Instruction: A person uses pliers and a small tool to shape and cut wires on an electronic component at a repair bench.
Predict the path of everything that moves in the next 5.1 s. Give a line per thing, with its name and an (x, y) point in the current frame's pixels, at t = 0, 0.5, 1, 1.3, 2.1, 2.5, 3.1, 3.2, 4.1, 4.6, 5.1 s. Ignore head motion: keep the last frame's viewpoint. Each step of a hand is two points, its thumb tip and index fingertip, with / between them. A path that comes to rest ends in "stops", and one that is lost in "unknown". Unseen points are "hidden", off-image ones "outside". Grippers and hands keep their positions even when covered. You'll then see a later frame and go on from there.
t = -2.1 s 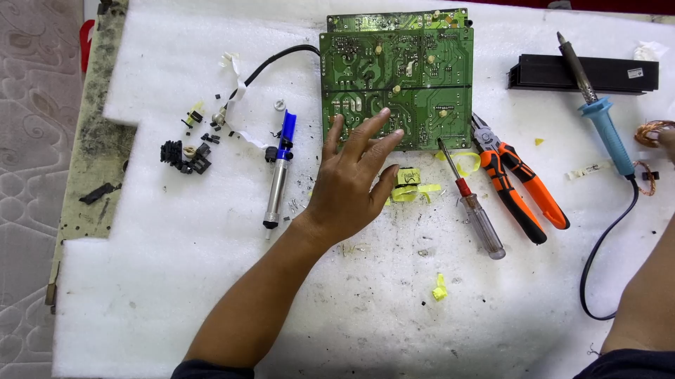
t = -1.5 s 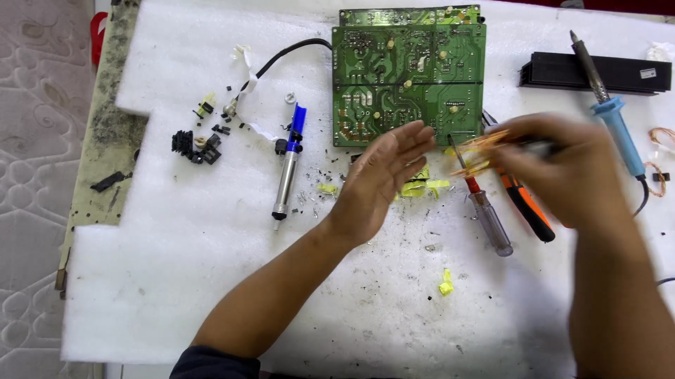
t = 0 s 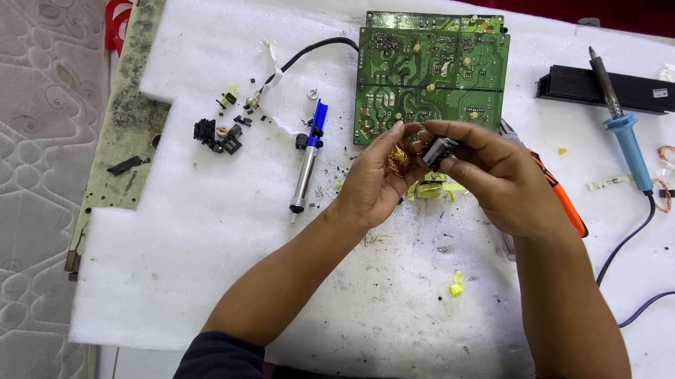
orange and black pliers: (551, 184) (551, 184) (551, 184) (551, 184) (528, 174) (530, 183) (460, 205) (408, 189) (483, 155) (536, 168) (526, 164)
small black transformer with loose copper windings: (432, 154) (416, 154) (411, 150) (402, 148) (392, 148) (383, 144) (372, 140) (368, 145) (328, 107) (361, 132) (399, 160)
left hand: (397, 126)/(415, 126) (397, 128)/(420, 125) (406, 129)/(425, 118) (413, 137)/(422, 121) (390, 121)/(402, 122) (370, 109)/(388, 126) (352, 101)/(385, 121) (351, 103)/(383, 123) (344, 99)/(333, 96) (358, 97)/(375, 107) (402, 124)/(417, 140)
right hand: (442, 165)/(428, 124) (414, 166)/(424, 132) (395, 157)/(415, 123) (404, 156)/(433, 110) (530, 213)/(566, 179) (538, 251)/(532, 211) (460, 246)/(455, 211) (439, 242)/(432, 207) (500, 215)/(510, 178) (523, 202)/(546, 175) (395, 171)/(403, 152)

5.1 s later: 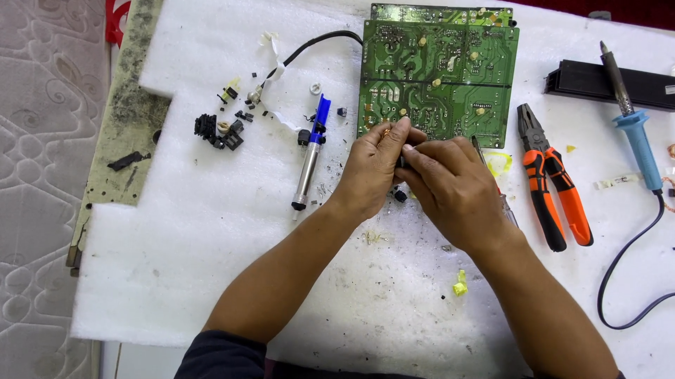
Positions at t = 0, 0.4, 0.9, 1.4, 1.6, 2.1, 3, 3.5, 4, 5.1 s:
orange and black pliers: (548, 171) (548, 171) (550, 158) (420, 184) (530, 184) (476, 185) (405, 173) (401, 175) (421, 157) (497, 142)
small black transformer with loose copper windings: (402, 158) (385, 145) (371, 135) (365, 132) (364, 131) (363, 131) (354, 127) (350, 132) (324, 92) (400, 128)
left hand: (405, 121)/(420, 137) (377, 110)/(403, 124) (358, 104)/(384, 110) (354, 99)/(373, 108) (352, 100)/(377, 106) (349, 96)/(374, 106) (335, 102)/(359, 108) (337, 96)/(361, 104) (340, 92)/(330, 68) (398, 134)/(413, 100)
right hand: (398, 169)/(406, 150) (482, 168)/(508, 123) (558, 205)/(576, 175) (460, 241)/(450, 209) (502, 269)/(497, 219) (468, 250)/(462, 206) (435, 235)/(432, 196) (421, 228)/(416, 195) (445, 210)/(420, 193) (432, 220)/(472, 167)

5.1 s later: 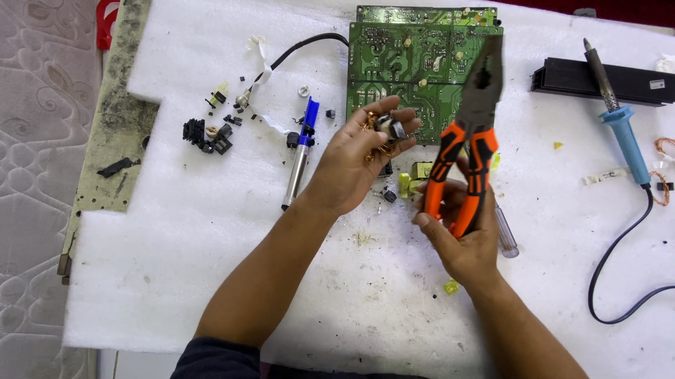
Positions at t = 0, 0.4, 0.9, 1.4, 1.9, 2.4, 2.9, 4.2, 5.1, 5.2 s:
orange and black pliers: (470, 142) (527, 116) (530, 115) (522, 119) (539, 120) (496, 119) (467, 139) (409, 170) (402, 178) (454, 176)
small black transformer with loose copper windings: (386, 130) (434, 176) (432, 176) (436, 182) (436, 192) (439, 183) (425, 193) (359, 129) (343, 135) (343, 136)
copper wire ring: hidden hidden hidden (394, 236) (410, 265) stops
left hand: (384, 135)/(398, 101) (441, 191)/(460, 152) (432, 192)/(439, 159) (423, 182)/(437, 164) (405, 150)/(428, 146) (435, 167)/(457, 144) (429, 174)/(442, 153) (344, 104)/(378, 104) (325, 96)/(348, 113) (325, 98)/(350, 112)
right hand: (420, 220)/(458, 167) (438, 193)/(501, 143) (440, 186)/(504, 142) (440, 192)/(494, 150) (442, 201)/(496, 153) (433, 197)/(483, 151) (425, 199)/(489, 152) (427, 220)/(426, 187) (426, 231)/(425, 198) (460, 246)/(461, 217)

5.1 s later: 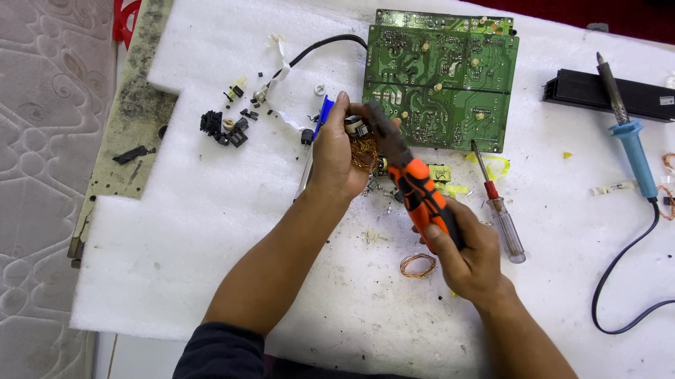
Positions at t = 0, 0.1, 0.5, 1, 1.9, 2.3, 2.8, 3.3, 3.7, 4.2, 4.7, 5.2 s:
orange and black pliers: (415, 179) (467, 179) (424, 169) (424, 168) (398, 174) (402, 177) (462, 152) (458, 153) (544, 131) (536, 172) (556, 175) (556, 175)
small black transformer with loose copper windings: (358, 135) (358, 136) (366, 137) (358, 134) (350, 138) (355, 139) (354, 121) (364, 110) (385, 123) (397, 123) (418, 149) (423, 157)
left hand: (342, 96)/(364, 113) (341, 98)/(366, 113) (345, 97)/(375, 106) (342, 100)/(366, 109) (338, 97)/(364, 105) (340, 101)/(366, 106) (353, 99)/(361, 92) (376, 109)/(374, 94) (379, 108)/(380, 96) (384, 106)/(402, 106) (414, 128)/(420, 133) (426, 135)/(424, 147)
right hand: (436, 232)/(436, 200) (471, 248)/(472, 220) (438, 229)/(443, 200) (439, 228)/(447, 196) (410, 220)/(418, 191) (420, 226)/(426, 193) (463, 208)/(447, 182) (450, 202)/(447, 179) (524, 182)/(560, 153) (524, 202)/(557, 176) (414, 165)/(427, 125) (427, 157)/(435, 143)

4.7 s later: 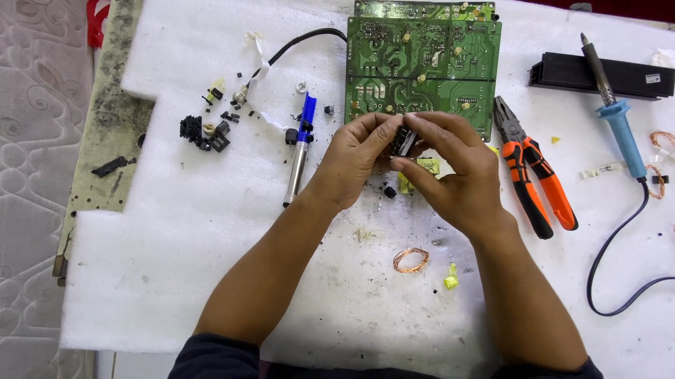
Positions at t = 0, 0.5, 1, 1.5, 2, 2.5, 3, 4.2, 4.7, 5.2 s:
orange and black pliers: (529, 163) (529, 163) (529, 163) (529, 163) (529, 163) (529, 163) (529, 163) (529, 163) (527, 136) (395, 174)
small black transformer with loose copper windings: (402, 142) (408, 150) (422, 136) (454, 116) (421, 133) (417, 139) (409, 150) (366, 136) (356, 128) (354, 133)
left hand: (396, 121)/(403, 125) (409, 127)/(409, 140) (393, 113)/(391, 116) (353, 146)/(380, 129) (380, 132)/(401, 119) (378, 125)/(409, 93) (398, 130)/(421, 115) (365, 109)/(373, 112) (348, 106)/(359, 102) (349, 109)/(362, 106)
right hand: (398, 159)/(409, 118) (412, 150)/(419, 135) (414, 149)/(431, 117) (443, 129)/(464, 97) (438, 135)/(425, 122) (420, 163)/(427, 122) (402, 165)/(417, 130) (507, 201)/(551, 174) (543, 195)/(546, 168) (437, 223)/(428, 196)

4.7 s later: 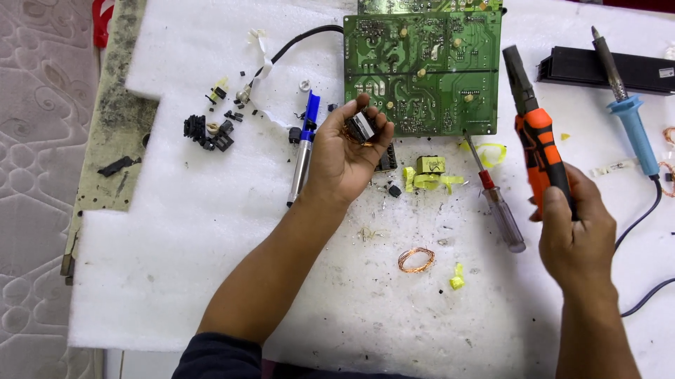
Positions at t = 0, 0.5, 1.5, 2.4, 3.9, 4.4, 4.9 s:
orange and black pliers: (538, 135) (401, 174) (492, 184) (501, 136) (526, 133) (545, 160) (545, 160)
small black transformer with loose copper windings: (362, 127) (359, 133) (346, 115) (340, 111) (343, 105) (375, 127) (383, 136)
screwdriver with clear and red handle: (494, 195) (494, 195) (494, 195) (494, 195) (494, 195) (494, 195) (456, 193)
left hand: (354, 105)/(365, 101) (354, 109)/(367, 105) (332, 100)/(352, 92) (327, 98)/(346, 89) (323, 86)/(353, 84) (367, 106)/(387, 104) (377, 118)/(394, 110)
right hand: (553, 195)/(556, 167) (444, 224)/(435, 196) (475, 240)/(463, 200) (518, 237)/(513, 187) (542, 202)/(549, 174) (490, 197)/(512, 167) (461, 208)/(451, 169)

